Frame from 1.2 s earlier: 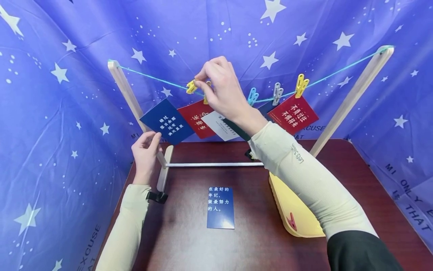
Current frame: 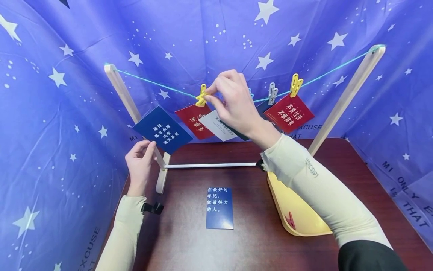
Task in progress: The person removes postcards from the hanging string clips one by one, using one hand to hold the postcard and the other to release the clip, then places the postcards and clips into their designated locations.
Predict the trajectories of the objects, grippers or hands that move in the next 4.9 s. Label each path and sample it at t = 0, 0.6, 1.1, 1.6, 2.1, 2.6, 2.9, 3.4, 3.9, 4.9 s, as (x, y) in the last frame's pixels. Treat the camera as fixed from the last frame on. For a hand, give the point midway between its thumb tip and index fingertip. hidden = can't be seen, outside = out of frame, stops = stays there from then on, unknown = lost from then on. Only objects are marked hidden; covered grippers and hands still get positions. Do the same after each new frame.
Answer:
blue postcard with white text: (163, 130) (169, 137) (174, 141) (180, 145) (186, 149) (192, 153) (194, 155) (199, 157) (203, 161) (210, 170)
yellow plastic clothespin: (201, 100) (207, 107) (209, 111) (213, 117) (218, 122) (222, 125) (224, 127) (227, 131) (229, 134) (236, 141)
left hand: (159, 143) (164, 149) (169, 153) (174, 157) (180, 158) (183, 162) (187, 163) (191, 165) (195, 168) (202, 174)
right hand: (212, 94) (218, 102) (220, 108) (223, 115) (228, 121) (231, 124) (233, 127) (235, 131) (238, 135) (243, 141)

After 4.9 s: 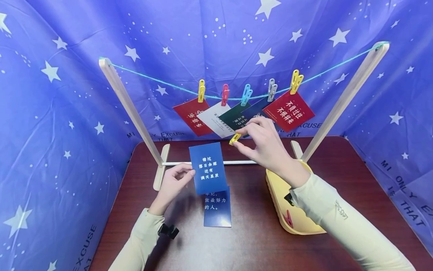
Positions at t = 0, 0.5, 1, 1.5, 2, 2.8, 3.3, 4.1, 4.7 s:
blue postcard with white text: (208, 168) (210, 173) (211, 177) (212, 183) (215, 189) (216, 197) (217, 200) stops
yellow plastic clothespin: (235, 139) (239, 141) (244, 145) (249, 151) (255, 154) (267, 161) (275, 167) (286, 178) (290, 191)
left hand: (200, 172) (201, 176) (202, 179) (204, 184) (207, 190) (210, 197) (211, 200) (211, 203) (210, 203)
right hand: (242, 140) (246, 142) (251, 145) (255, 151) (260, 154) (273, 162) (282, 169) (291, 180) (295, 192)

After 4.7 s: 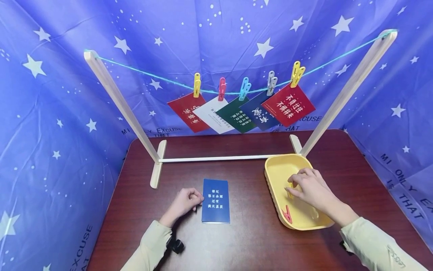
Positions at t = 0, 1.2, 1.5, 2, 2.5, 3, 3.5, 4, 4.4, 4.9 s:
yellow plastic clothespin: (290, 187) (295, 215) (297, 217) stops
left hand: (208, 201) (208, 201) (207, 201) (206, 200) (203, 195) (203, 181) (201, 168) (196, 150) (187, 133) (188, 125)
right hand: (294, 188) (299, 207) (299, 209) (301, 209) (298, 191) (285, 165) (267, 148) (247, 134) (231, 117) (208, 84)

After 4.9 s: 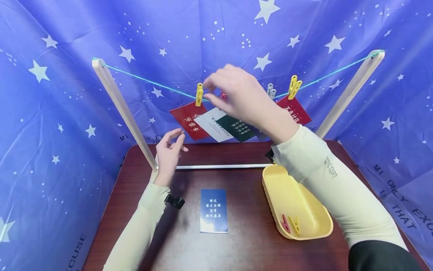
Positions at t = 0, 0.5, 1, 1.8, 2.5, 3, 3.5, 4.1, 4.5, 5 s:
red postcard with white text: (189, 120) (189, 120) (191, 123) (188, 124) (186, 123) (182, 123) (178, 125) (176, 128) (178, 131) (180, 135)
yellow plastic clothespin: (200, 95) (200, 95) (200, 95) (200, 97) (200, 97) (201, 96) (205, 95) (209, 97) (215, 103) (221, 117)
left hand: (188, 132) (190, 131) (191, 133) (190, 136) (187, 137) (181, 138) (176, 140) (174, 144) (176, 147) (176, 149)
right hand: (212, 93) (203, 87) (204, 89) (207, 94) (208, 90) (210, 89) (216, 89) (222, 92) (226, 100) (231, 114)

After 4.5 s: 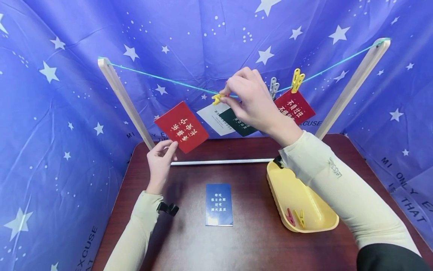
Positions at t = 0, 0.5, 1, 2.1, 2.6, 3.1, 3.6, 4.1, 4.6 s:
red postcard with white text: (181, 127) (184, 131) (189, 135) (200, 144) (205, 148) (209, 154) (214, 162) (218, 171) (219, 180)
yellow plastic clothespin: (217, 99) (223, 112) (232, 119) (243, 128) (248, 132) (256, 139) (264, 148) (272, 155) (280, 163)
left hand: (181, 143) (181, 145) (186, 150) (195, 158) (199, 162) (204, 166) (208, 173) (211, 179) (213, 186)
right hand: (228, 95) (232, 109) (242, 117) (255, 128) (258, 133) (263, 140) (270, 149) (277, 156) (284, 163)

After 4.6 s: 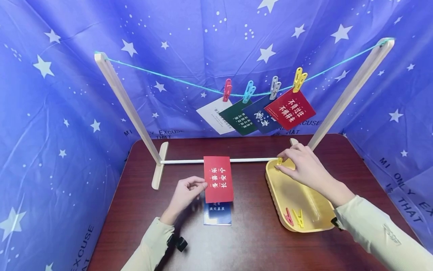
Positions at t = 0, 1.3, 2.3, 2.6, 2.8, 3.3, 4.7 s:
red postcard with white text: (219, 179) (216, 197) (216, 201) stops
yellow plastic clothespin: (279, 163) (288, 179) (297, 195) (303, 203) (306, 207) (308, 215) (310, 219)
left hand: (212, 185) (212, 200) (208, 205) stops
right hand: (284, 163) (293, 179) (301, 193) (308, 200) (310, 201) (312, 206) (313, 210)

